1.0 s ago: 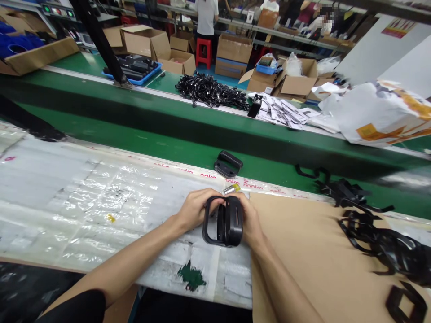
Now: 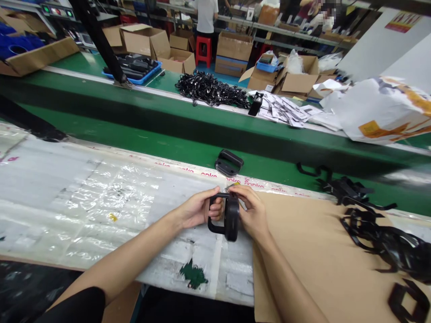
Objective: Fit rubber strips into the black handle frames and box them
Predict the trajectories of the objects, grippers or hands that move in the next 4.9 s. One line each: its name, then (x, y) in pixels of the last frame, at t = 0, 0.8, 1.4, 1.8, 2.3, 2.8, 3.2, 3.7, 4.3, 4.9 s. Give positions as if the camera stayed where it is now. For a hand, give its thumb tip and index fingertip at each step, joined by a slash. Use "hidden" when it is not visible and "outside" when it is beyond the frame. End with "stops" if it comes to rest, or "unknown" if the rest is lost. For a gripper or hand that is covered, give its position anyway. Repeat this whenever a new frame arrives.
black handle frame: (226, 216) (220, 218) (219, 223) (221, 225) (230, 202) (242, 196) (245, 198) (224, 204) (228, 220) (231, 224)
left hand: (222, 186)/(216, 205) (226, 210)/(229, 199) (230, 203)/(230, 206) (231, 204)/(227, 210) (229, 199)/(228, 209) (227, 197)/(228, 210) (228, 198)/(228, 207) (224, 192)/(220, 200) (222, 202)/(223, 204) (223, 203)/(225, 206)
right hand: (231, 200)/(228, 191) (230, 202)/(231, 198) (235, 201)/(231, 204) (233, 201)/(234, 207) (248, 190)/(246, 188) (248, 203)/(243, 173) (247, 207)/(249, 171) (237, 213)/(240, 174) (225, 206)/(232, 211) (229, 205)/(226, 200)

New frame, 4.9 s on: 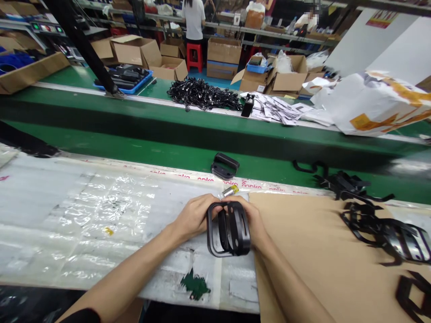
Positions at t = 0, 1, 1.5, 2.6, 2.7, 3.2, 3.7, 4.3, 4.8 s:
black handle frame: (230, 229) (228, 223) (226, 220) (224, 226) (224, 226) (225, 215) (263, 291) (256, 237) (207, 196)
small hammer with yellow tip: (230, 192) (230, 192) (230, 192) (230, 192) (230, 192) (230, 192) (230, 192) (230, 192) (243, 214)
left hand: (220, 208)/(222, 211) (220, 197)/(222, 207) (218, 191)/(217, 207) (221, 194)/(214, 211) (220, 192)/(214, 212) (205, 194)/(203, 222) (252, 296)/outside (228, 244)/(250, 231) (207, 188)/(201, 188)
right hand: (226, 209)/(223, 204) (229, 205)/(224, 195) (231, 204)/(224, 195) (230, 208)/(222, 204) (229, 209)/(221, 204) (226, 261)/(226, 180) (265, 320)/(248, 248) (265, 210)/(242, 206) (243, 228)/(249, 222)

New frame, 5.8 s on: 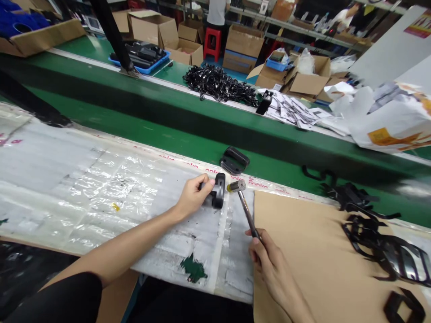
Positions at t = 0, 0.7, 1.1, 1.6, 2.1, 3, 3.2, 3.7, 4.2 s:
black handle frame: (216, 190) (218, 191) (216, 192) (216, 194) (205, 199) (232, 207) (220, 191) stops
small hammer with yellow tip: (251, 224) (260, 220) (246, 229) (239, 234) (272, 225) (262, 210) (260, 216) (240, 239) (252, 229)
left hand: (213, 180)/(202, 191) (218, 180)/(205, 193) (218, 181)/(207, 196) (217, 180)/(207, 195) (200, 164)/(185, 187) (234, 222)/(220, 224) (219, 184)/(207, 197) (222, 187)/(209, 197) (223, 187)/(210, 197)
right hand: (253, 234)/(245, 229) (259, 235)/(252, 235) (244, 240)/(243, 242) (240, 243)/(235, 243) (249, 243)/(254, 244) (245, 217)/(245, 217) (258, 225)/(250, 223) (245, 246)/(236, 240) (258, 245)/(251, 247)

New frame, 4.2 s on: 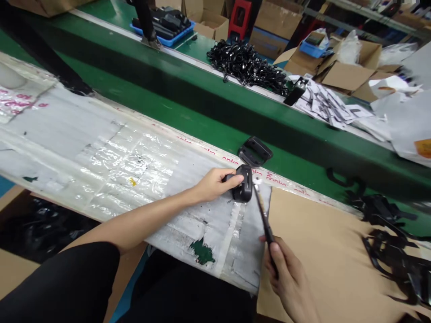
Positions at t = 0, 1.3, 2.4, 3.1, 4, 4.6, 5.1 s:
black handle frame: (241, 183) (232, 177) (245, 209) (236, 177) (242, 175) (241, 175) (237, 189)
small hammer with yellow tip: (266, 224) (269, 219) (267, 214) (272, 227) (269, 234) (267, 239) (262, 244)
left hand: (245, 177)/(228, 186) (228, 156)/(211, 169) (235, 231)/(209, 220) (237, 157)/(220, 173) (233, 155)/(227, 172) (231, 157)/(224, 172) (235, 169)/(221, 183)
right hand: (273, 241)/(262, 241) (272, 236)/(267, 236) (263, 212)/(267, 206) (277, 234)/(268, 235) unknown

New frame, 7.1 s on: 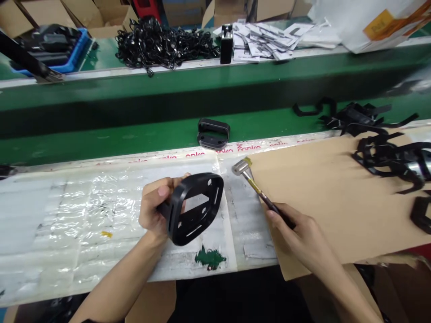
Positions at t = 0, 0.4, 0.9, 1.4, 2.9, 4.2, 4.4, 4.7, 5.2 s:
black handle frame: (192, 208) (218, 239) (202, 183) (203, 168) (221, 160) (216, 189) (208, 203) (211, 208) (226, 203)
small hammer with yellow tip: (264, 196) (251, 194) (254, 191) (256, 196) (226, 174) stops
left hand: (170, 175)/(162, 206) (202, 263)/(179, 274) (179, 164)/(181, 185) (187, 163)/(191, 172) (192, 168)/(199, 163) (209, 215)/(209, 199) (218, 220)/(214, 167) (222, 231)/(223, 179) (205, 186)/(220, 190)
right hand: (269, 210)/(264, 208) (258, 205)/(253, 196) (264, 199)/(257, 199) (260, 207)/(258, 202) (237, 188)/(232, 182) (245, 184)/(238, 195) (235, 185)/(231, 202) (237, 184)/(234, 206) (230, 185)/(226, 175)

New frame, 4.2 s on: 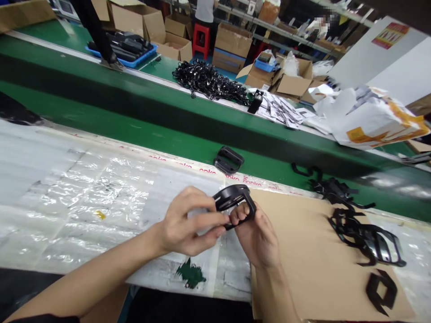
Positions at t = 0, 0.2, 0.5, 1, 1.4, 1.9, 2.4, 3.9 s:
black handle frame: (233, 205) (221, 215) (223, 220) (232, 220) (225, 223) (229, 207) (242, 191) (233, 211)
left hand: (221, 225)/(231, 211) (229, 231)/(233, 188) (230, 242)/(238, 200) (228, 200)/(230, 208) (225, 191)/(215, 214) (231, 224)/(224, 225) (231, 203)/(222, 192) (216, 192)/(220, 202)
right hand: (256, 209)/(247, 216) (247, 208)/(238, 221) (250, 208)/(239, 225) (237, 207)/(235, 197) (239, 211)/(239, 202) (240, 218)/(241, 210) (245, 209)/(244, 206) (258, 223)/(247, 222)

